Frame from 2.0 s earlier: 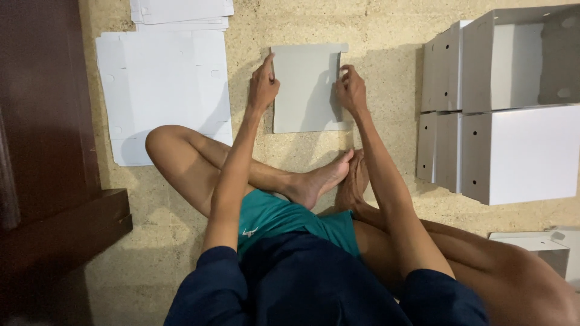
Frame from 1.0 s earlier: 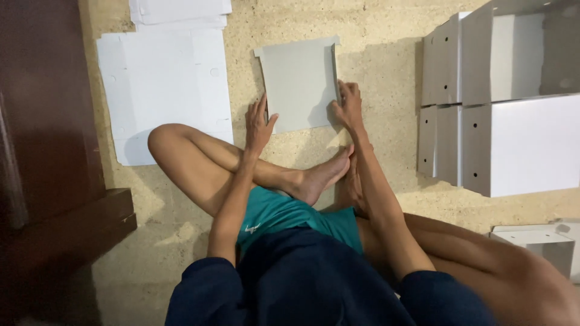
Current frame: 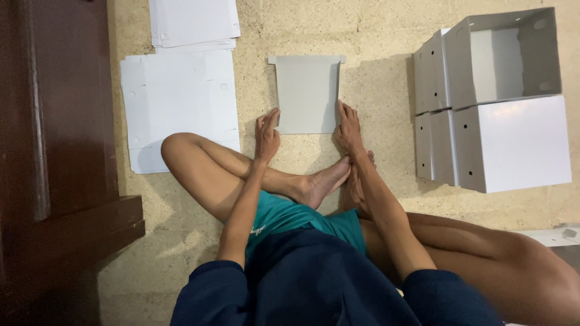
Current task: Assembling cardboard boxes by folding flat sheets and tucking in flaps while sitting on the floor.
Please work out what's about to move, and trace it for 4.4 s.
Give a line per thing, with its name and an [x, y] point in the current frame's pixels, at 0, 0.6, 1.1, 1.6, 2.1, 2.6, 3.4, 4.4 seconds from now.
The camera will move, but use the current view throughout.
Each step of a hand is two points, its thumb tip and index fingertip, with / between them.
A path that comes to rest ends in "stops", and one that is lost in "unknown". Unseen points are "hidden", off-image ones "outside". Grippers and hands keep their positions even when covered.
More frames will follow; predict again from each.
left hand: [272, 131]/[280, 111] [273, 129]/[281, 111] [274, 130]/[281, 112] [273, 129]/[280, 111] [274, 128]/[280, 111] [283, 128]/[270, 124] [280, 130]/[278, 127] [273, 113]/[272, 112]
right hand: [339, 124]/[338, 99] [335, 123]/[336, 98] [328, 125]/[335, 99] [328, 123]/[334, 98] [327, 122]/[333, 99] [334, 128]/[354, 117] [338, 127]/[338, 125] [338, 115]/[340, 117]

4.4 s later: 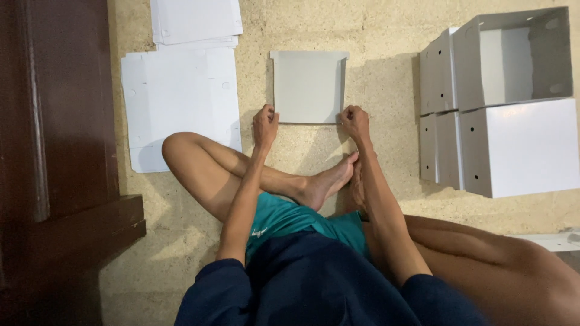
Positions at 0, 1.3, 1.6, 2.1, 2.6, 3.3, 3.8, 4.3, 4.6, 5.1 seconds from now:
left hand: [276, 114]/[275, 112] [285, 117]/[277, 104] [289, 131]/[282, 124] [284, 129]/[280, 127] [293, 128]/[295, 127] stops
right hand: [342, 115]/[345, 117] [339, 118]/[342, 112] [338, 118]/[342, 114] [309, 131]/[307, 122] [312, 125]/[307, 125] [319, 126]/[316, 125] [305, 127]/[304, 127] [305, 127]/[303, 127] [314, 125]/[314, 126] [301, 126]/[301, 126]

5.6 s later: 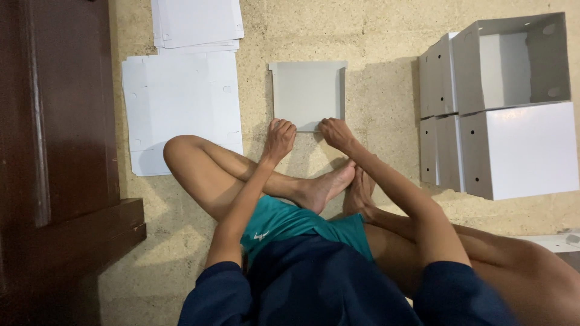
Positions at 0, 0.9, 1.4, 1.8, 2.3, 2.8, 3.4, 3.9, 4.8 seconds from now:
left hand: [295, 131]/[294, 131] [295, 133]/[294, 132] [293, 133]/[293, 132] [294, 132]/[293, 132] [293, 131]/[293, 131] [296, 129]/[296, 130] [295, 128]/[294, 129] [295, 130]/[293, 130] [275, 125]/[271, 118]
right hand: [325, 127]/[324, 129] [318, 129]/[317, 131] [319, 126]/[316, 130] [304, 129]/[303, 130] [320, 126]/[320, 129] [304, 130]/[300, 130] [315, 127]/[313, 127] [311, 127]/[309, 129] [288, 131]/[288, 129]

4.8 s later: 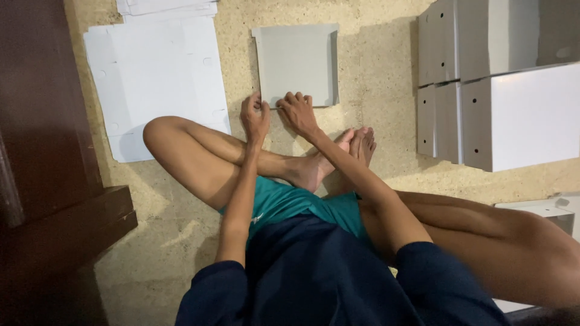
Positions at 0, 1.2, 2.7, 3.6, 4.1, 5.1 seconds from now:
right hand: [279, 108]/[280, 105] [270, 109]/[270, 102] [265, 109]/[267, 104] [265, 110]/[266, 107] stops

